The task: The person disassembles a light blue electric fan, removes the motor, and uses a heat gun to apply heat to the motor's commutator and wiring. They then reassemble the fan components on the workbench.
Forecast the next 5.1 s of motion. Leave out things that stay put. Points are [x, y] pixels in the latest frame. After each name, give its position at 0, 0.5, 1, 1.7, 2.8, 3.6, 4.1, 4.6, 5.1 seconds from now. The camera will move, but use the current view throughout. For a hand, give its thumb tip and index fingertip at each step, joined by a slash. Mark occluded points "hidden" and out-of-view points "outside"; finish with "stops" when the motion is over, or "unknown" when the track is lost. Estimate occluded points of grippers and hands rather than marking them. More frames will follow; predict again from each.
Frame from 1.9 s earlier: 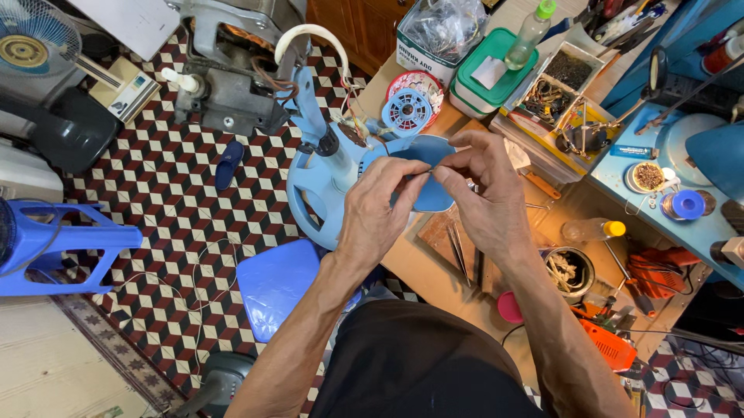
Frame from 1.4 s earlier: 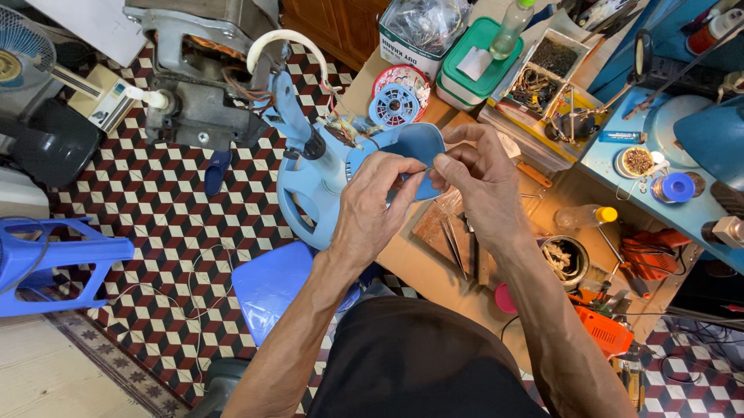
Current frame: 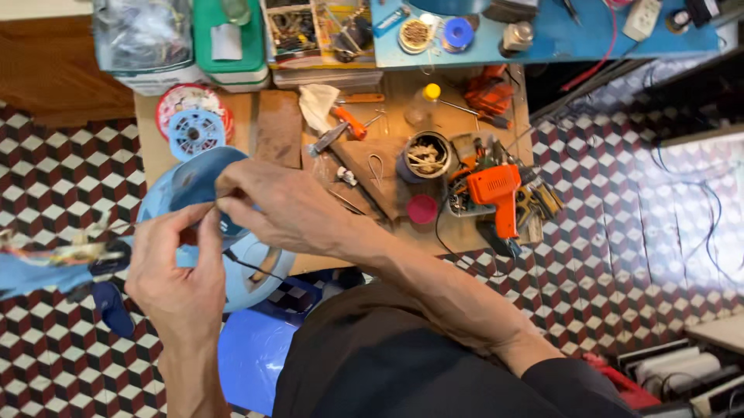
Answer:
orange soldering gun: [495, 188] [495, 188] [497, 186] [440, 151] [431, 152] stops
orange-handled cutting pliers: hidden hidden hidden hidden [475, 184] [353, 194] [184, 193] [204, 192] [206, 209]
thin fan lead wire: [216, 203] [175, 182] [157, 180] [172, 179] [176, 185] [157, 182] [157, 204] [161, 204] [138, 210]
left hand: [210, 213]/[203, 211] [177, 201]/[172, 201] [170, 193]/[154, 194] [184, 197]/[176, 193] [186, 196]/[181, 194] [168, 195]/[155, 187] [165, 218]/[160, 216] [170, 219]/[167, 215] [148, 222]/[145, 218]
right hand: [225, 206]/[225, 184] [448, 217]/[440, 228] [493, 216]/[522, 207] [452, 181]/[477, 155] [483, 185]/[485, 192] [363, 196]/[354, 205] [193, 189]/[176, 196] [204, 180]/[185, 182] [209, 182]/[175, 198]

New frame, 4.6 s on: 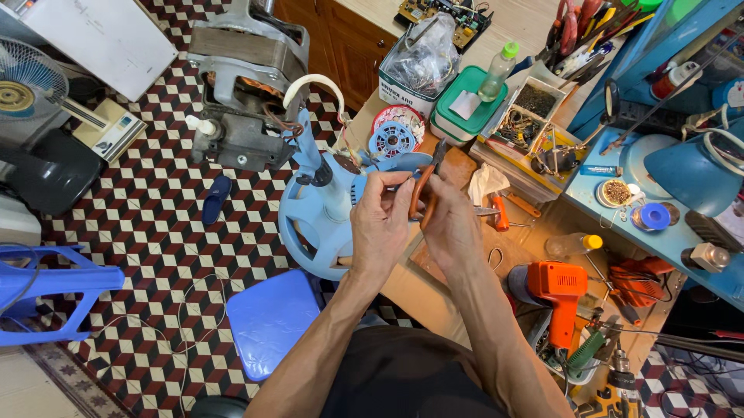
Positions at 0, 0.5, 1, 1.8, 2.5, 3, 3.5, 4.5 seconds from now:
orange-handled cutting pliers: [427, 186] [426, 197] [423, 189] [450, 197] [447, 215] [441, 211] [443, 213] [440, 225]
thin fan lead wire: [413, 174] [405, 168] [394, 157] [417, 173] [410, 182] [416, 190] [416, 191] [432, 192]
left hand: [410, 186]/[407, 182] [404, 179]/[401, 174] [399, 164]/[395, 163] [413, 178]/[408, 176] [408, 193]/[405, 179] [411, 199]/[411, 187] [411, 201]/[411, 188] [426, 203]/[426, 191]
right hand: [436, 180]/[420, 172] [453, 185]/[418, 177] [431, 197]/[428, 170] [431, 197]/[420, 198] [436, 234]/[438, 231] [423, 225]/[428, 217] [424, 225]/[425, 219] [424, 225]/[430, 232]

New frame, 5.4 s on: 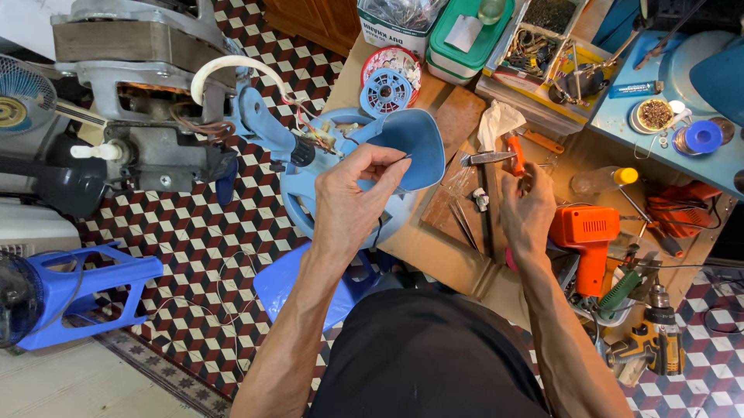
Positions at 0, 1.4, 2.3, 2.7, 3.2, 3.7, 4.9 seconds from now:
orange soldering gun: [585, 229] [723, 245] [710, 173] [678, 184] [695, 181] [737, 176] [743, 176]
orange-handled cutting pliers: [522, 186] [521, 201] stops
strand of solder wire: [643, 152] [643, 152] [654, 140] [668, 138] stops
left hand: [404, 168]/[400, 158] [399, 185]/[366, 153] [640, 142]/[627, 147] [617, 147]/[609, 148] [619, 152]/[609, 153] [637, 138]/[625, 111] [670, 123]/[661, 83]
right hand: [508, 177]/[528, 165] [661, 238]/[658, 243] [663, 172]/[688, 167] [636, 191]/[659, 181] [644, 183]/[664, 178] [678, 168]/[684, 170] [679, 169]/[679, 166]

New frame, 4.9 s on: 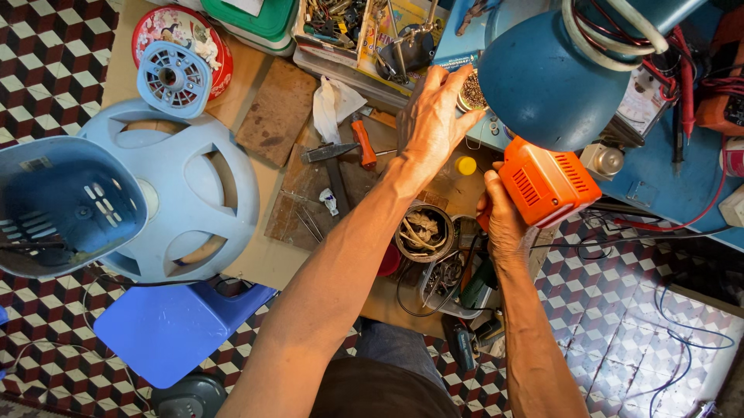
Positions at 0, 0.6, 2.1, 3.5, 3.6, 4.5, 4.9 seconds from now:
orange soldering gun: [546, 182] [554, 182] [544, 175] [545, 194] stops
strand of solder wire: [473, 144] [473, 144] [473, 144] [485, 138] stops
left hand: [482, 116]/[468, 67] [478, 118]/[466, 67] [478, 118]/[465, 67] [472, 133]/[469, 130] stops
right hand: [490, 174]/[495, 167] [494, 174]/[501, 165] [485, 171]/[490, 161] [487, 191]/[495, 182] stops

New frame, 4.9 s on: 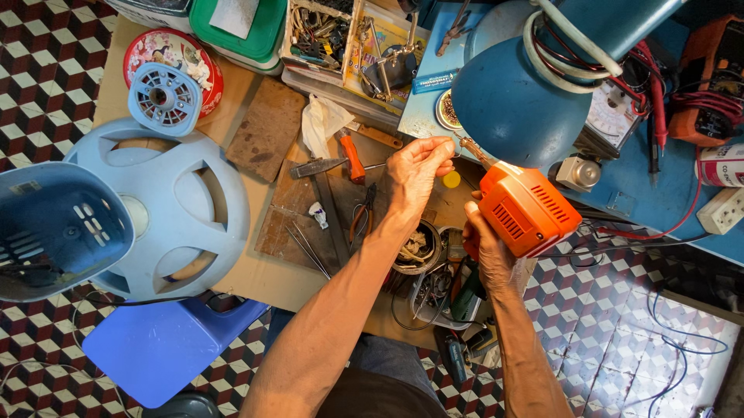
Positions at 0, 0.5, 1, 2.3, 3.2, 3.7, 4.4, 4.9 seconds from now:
orange soldering gun: [527, 209] [522, 248] [373, 407] outside outside outside outside outside
strand of solder wire: [458, 153] hidden hidden hidden hidden [281, 363] stops
left hand: [452, 145]/[448, 140] [426, 179]/[415, 156] outside/[27, 379] outside outside outside outside outside
right hand: [469, 207]/[477, 195] [429, 227]/[435, 206] [294, 385]/[304, 343] outside outside outside/[116, 410] outside/[221, 386] outside/[233, 380]

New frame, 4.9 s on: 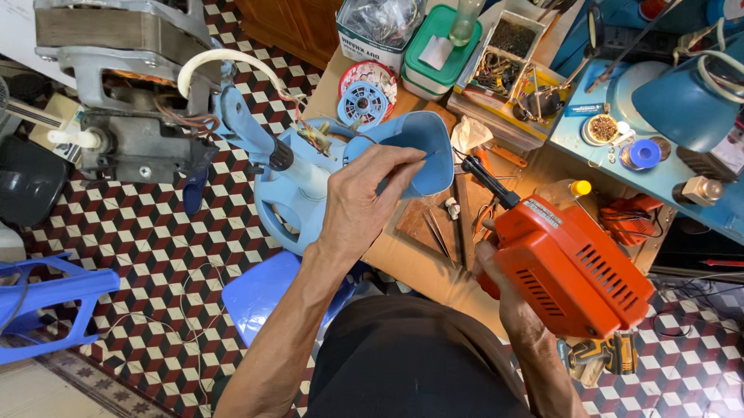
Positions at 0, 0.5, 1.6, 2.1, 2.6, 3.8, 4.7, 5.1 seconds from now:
orange soldering gun: [564, 267] [541, 262] [536, 258] stops
right hand: [486, 250]/[491, 229] [469, 247]/[486, 237] [468, 245]/[485, 227] [467, 246]/[480, 234] [469, 245]/[477, 239] stops

